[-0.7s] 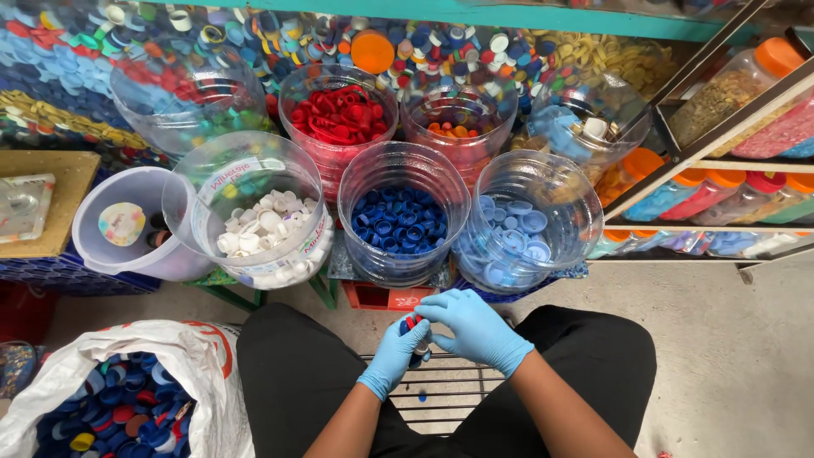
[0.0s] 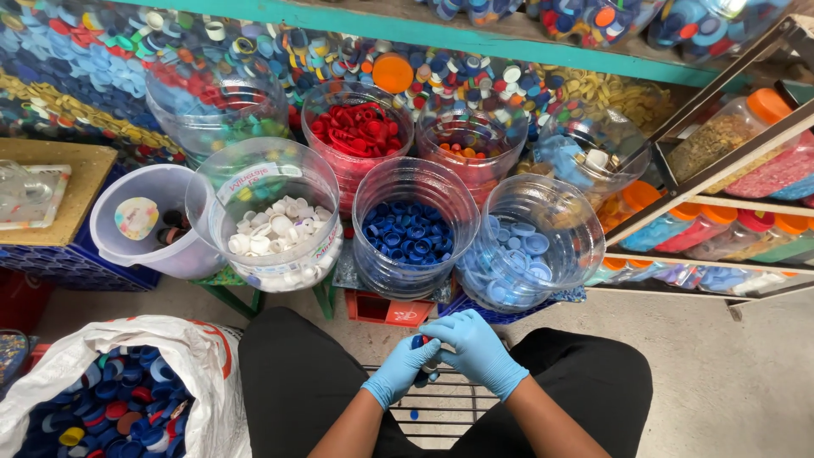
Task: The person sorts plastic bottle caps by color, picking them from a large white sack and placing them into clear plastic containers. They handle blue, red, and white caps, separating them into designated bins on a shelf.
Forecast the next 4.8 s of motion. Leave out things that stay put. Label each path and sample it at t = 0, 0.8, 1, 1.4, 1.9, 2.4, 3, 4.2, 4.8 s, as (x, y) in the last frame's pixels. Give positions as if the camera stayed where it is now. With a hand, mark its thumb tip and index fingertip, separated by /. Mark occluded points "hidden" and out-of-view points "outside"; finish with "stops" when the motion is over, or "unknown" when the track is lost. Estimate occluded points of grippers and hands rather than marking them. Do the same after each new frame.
red bottle cap: (425, 340) (424, 128) (411, 84) (423, 100) hidden hidden hidden hidden hidden
handful of mostly blue bottle caps: (422, 369) (434, 359) (437, 352) (441, 347) (429, 337) (431, 347) (424, 363) (417, 358) (419, 352)
white bottle cap with blue print: hidden hidden hidden hidden hidden hidden hidden (418, 342) (432, 305)
left hand: (441, 335)/(439, 349) (452, 325)/(447, 345) (451, 323)/(455, 336) (453, 317)/(462, 324) (443, 317)/(440, 332) (434, 357)/(433, 355) (439, 332)/(436, 343) (413, 307)/(417, 338) (417, 307)/(436, 334)
right hand: (435, 349)/(419, 330) (421, 135)/(421, 113) (407, 92)/(431, 55) (412, 105)/(424, 80) (415, 157)/(400, 149) (429, 354)/(421, 335) (446, 306)/(451, 285) (415, 342)/(410, 332) (436, 305)/(427, 304)

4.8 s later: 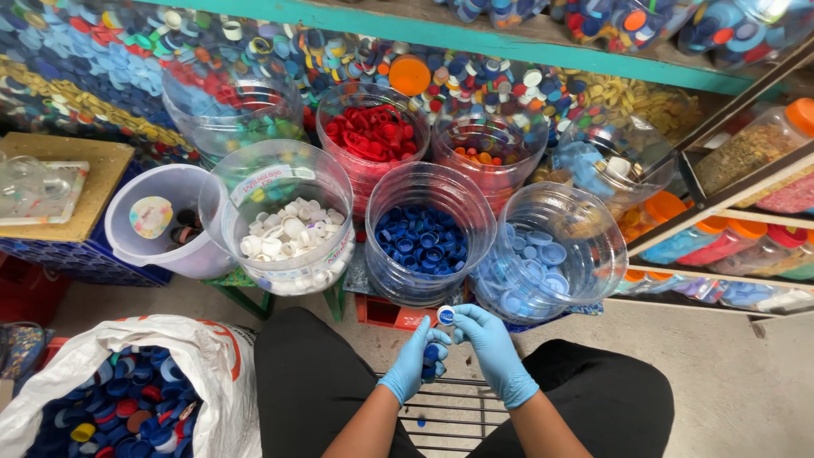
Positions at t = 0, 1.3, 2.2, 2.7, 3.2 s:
dark blue bottle cap: hidden hidden (491, 261) (464, 316) (444, 343)
left hand: (429, 315)/(448, 344) (431, 319)/(452, 325) (428, 321)/(451, 339) (433, 362)/(449, 337) (430, 335)/(439, 329)
right hand: (450, 315)/(441, 313) (438, 375)/(426, 350) (490, 269)/(505, 248) (456, 319)/(451, 300) (443, 353)/(441, 332)

